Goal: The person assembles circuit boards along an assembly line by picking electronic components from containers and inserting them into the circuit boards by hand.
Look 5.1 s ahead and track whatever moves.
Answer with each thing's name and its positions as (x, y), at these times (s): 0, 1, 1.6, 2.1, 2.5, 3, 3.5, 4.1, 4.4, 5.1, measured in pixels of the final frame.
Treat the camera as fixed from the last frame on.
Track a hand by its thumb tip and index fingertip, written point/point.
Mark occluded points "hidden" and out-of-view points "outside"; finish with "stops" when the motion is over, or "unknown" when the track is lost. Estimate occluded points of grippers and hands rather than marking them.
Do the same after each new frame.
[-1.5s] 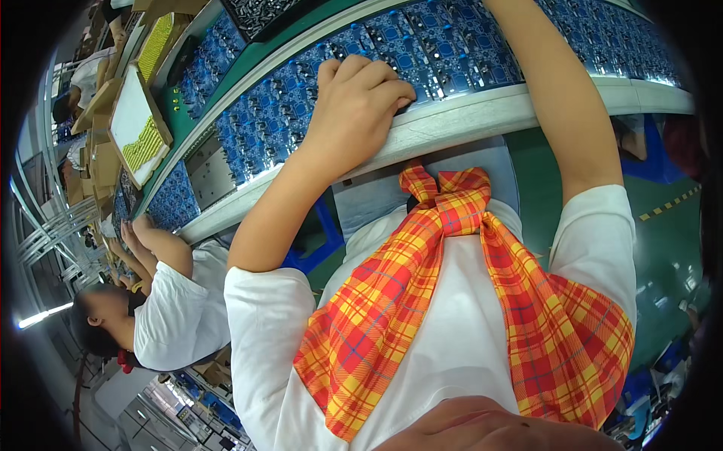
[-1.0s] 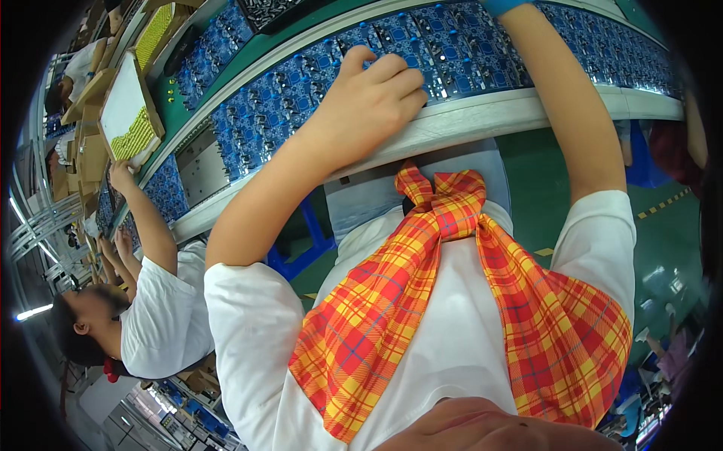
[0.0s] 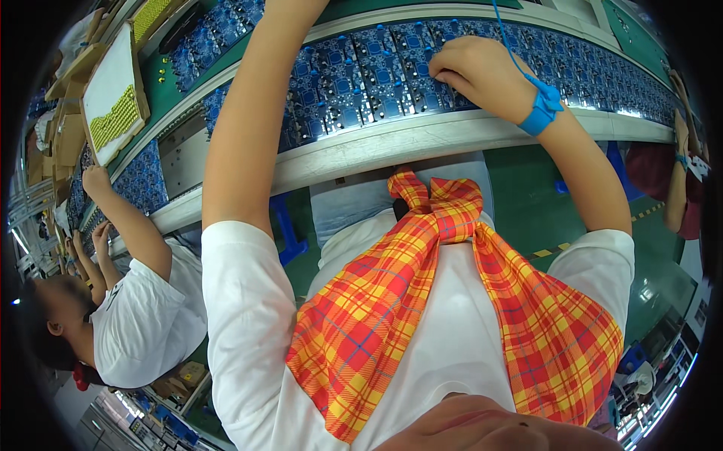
blue circuit board panel: (559, 68) (559, 68) (571, 73) (480, 64) (382, 78) (390, 77) stops
blue circuit board panel: (625, 88) (625, 88) (636, 91) (571, 68) (543, 63) (533, 52) stops
small black capacitor: hidden hidden (349, 17) (353, 50) (346, 59) (361, 45) (360, 38) (368, 47) (353, 33) (360, 36)
left hand: outside outside (340, 14)/(347, 4) (340, 53)/(350, 43) (335, 63)/(344, 53) (357, 46)/(364, 41) (356, 37)/(359, 33) (365, 43)/(368, 38) (345, 32)/(350, 27) (357, 34)/(358, 29)

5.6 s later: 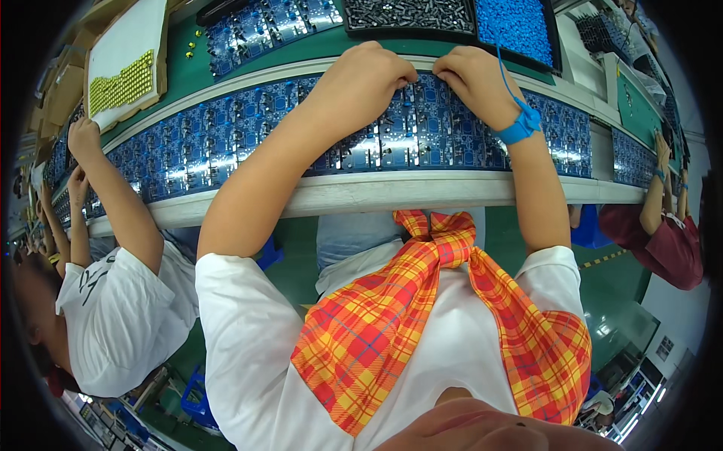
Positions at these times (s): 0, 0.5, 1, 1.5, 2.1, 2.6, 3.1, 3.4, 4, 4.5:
small black capacitor: (412, 80) (425, 85) (420, 97) hidden hidden hidden hidden hidden hidden hidden
small black capacitor: hidden hidden hidden hidden hidden hidden (404, 58) (405, 88) (406, 114) (412, 125)
left hand: (402, 79)/(409, 77) (417, 87)/(423, 82) (408, 94)/(419, 92) (402, 93)/(413, 92) (410, 33)/(418, 21) outside (398, 59)/(399, 50) (405, 86)/(406, 73) (400, 117)/(406, 109) (405, 120)/(413, 119)
right hand: (442, 70)/(438, 64) (438, 69)/(434, 65) (513, 30)/(515, 28) (510, 27)/(512, 28) (536, 37)/(528, 31) (443, 96)/(438, 87) (440, 95)/(437, 91) (438, 98)/(435, 91) (496, 22)/(496, 21) (509, 16)/(507, 16)

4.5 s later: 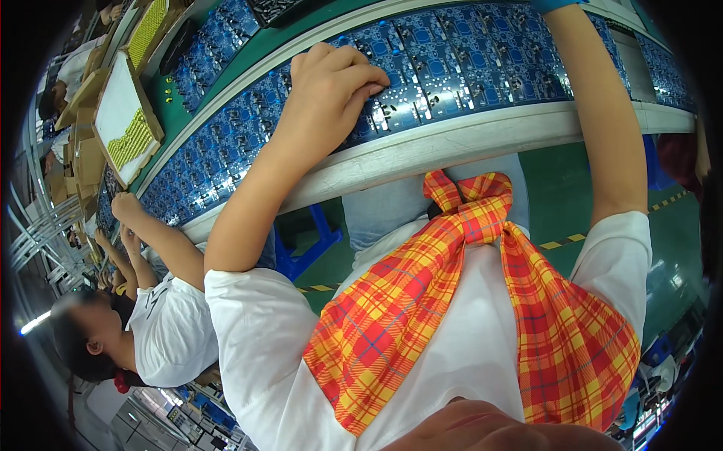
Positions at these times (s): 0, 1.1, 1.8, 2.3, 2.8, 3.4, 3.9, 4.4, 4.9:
small black capacitor: hidden hidden (372, 80) (372, 96) (378, 98) (391, 119) (392, 118) (387, 122) (381, 120)
small blue component: hidden (422, 79) (402, 80) (396, 81) (392, 79) hidden hidden hidden hidden
left hand: (375, 85)/(384, 82) outside (361, 84)/(372, 73) (360, 97)/(367, 85) (367, 100)/(372, 92) (372, 119)/(381, 113) (376, 121)/(386, 117) (374, 124)/(382, 118) (368, 123)/(379, 115)
right hand: outside (432, 78)/(426, 71) (422, 80)/(414, 74) (420, 82)/(412, 77) (419, 86)/(411, 77) (395, 27)/(394, 17) outside outside outside

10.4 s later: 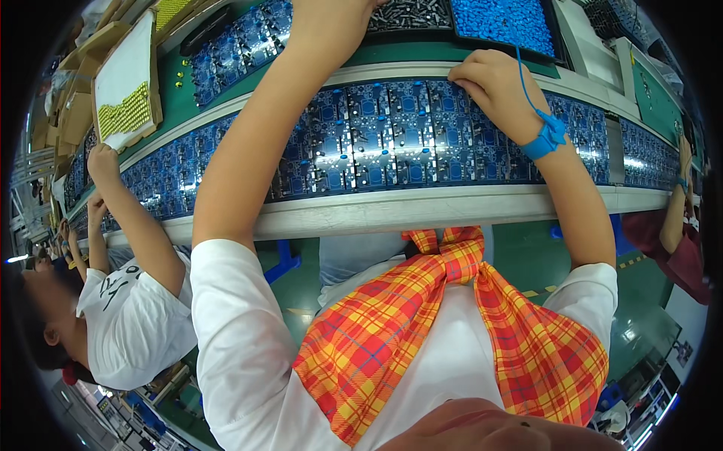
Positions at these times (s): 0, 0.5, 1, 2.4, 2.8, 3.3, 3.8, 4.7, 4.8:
small black capacitor: hidden (424, 84) (413, 102) (431, 111) hidden hidden hidden hidden hidden
small black capacitor: hidden hidden hidden hidden hidden hidden (416, 90) (423, 120) (425, 131)
left hand: (382, 1)/(373, 0) (415, 79)/(418, 74) (407, 100)/(412, 93) (428, 107)/(429, 105) (417, 6)/(413, 7) (411, 20)/(413, 14) (406, 90)/(415, 83) (411, 120)/(420, 111) (413, 131)/(424, 124)
right hand: (461, 79)/(456, 73) (459, 83)/(455, 76) (469, 77)/(461, 69) (486, 22)/(483, 17) (468, 113)/(459, 104) (462, 110)/(459, 106) (456, 113)/(455, 108) (484, 17)/(487, 17) (489, 15)/(490, 15)

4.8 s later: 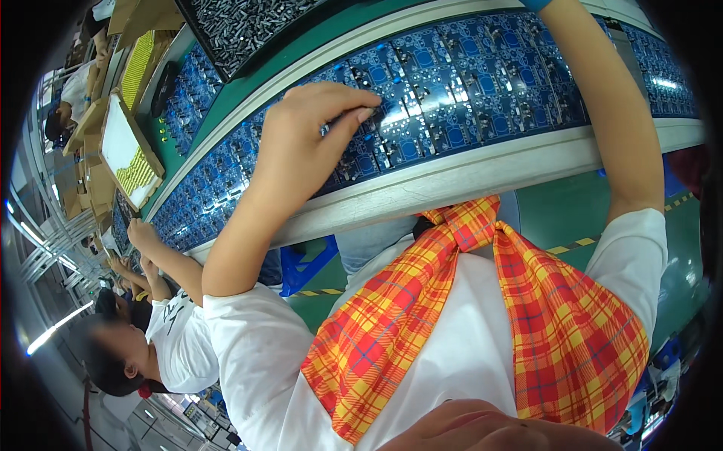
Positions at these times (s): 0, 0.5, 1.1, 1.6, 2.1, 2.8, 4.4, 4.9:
small black capacitor: (376, 108) (386, 120) (389, 120) (398, 119) hidden hidden hidden hidden
small black capacitor: hidden hidden hidden hidden hidden (360, 50) (409, 160) (406, 160)
small blue component: hidden hidden hidden hidden (440, 102) (422, 112) hidden hidden
left hand: (361, 114)/(372, 101) (370, 123)/(382, 115) (371, 120)/(386, 115) (377, 117)/(394, 116) (320, 12)/(329, 3) (351, 57)/(356, 49) (380, 162)/(401, 157) (377, 160)/(399, 152)
right hand: outside outside outside outside (453, 106)/(442, 92) (445, 112)/(428, 105) outside unknown

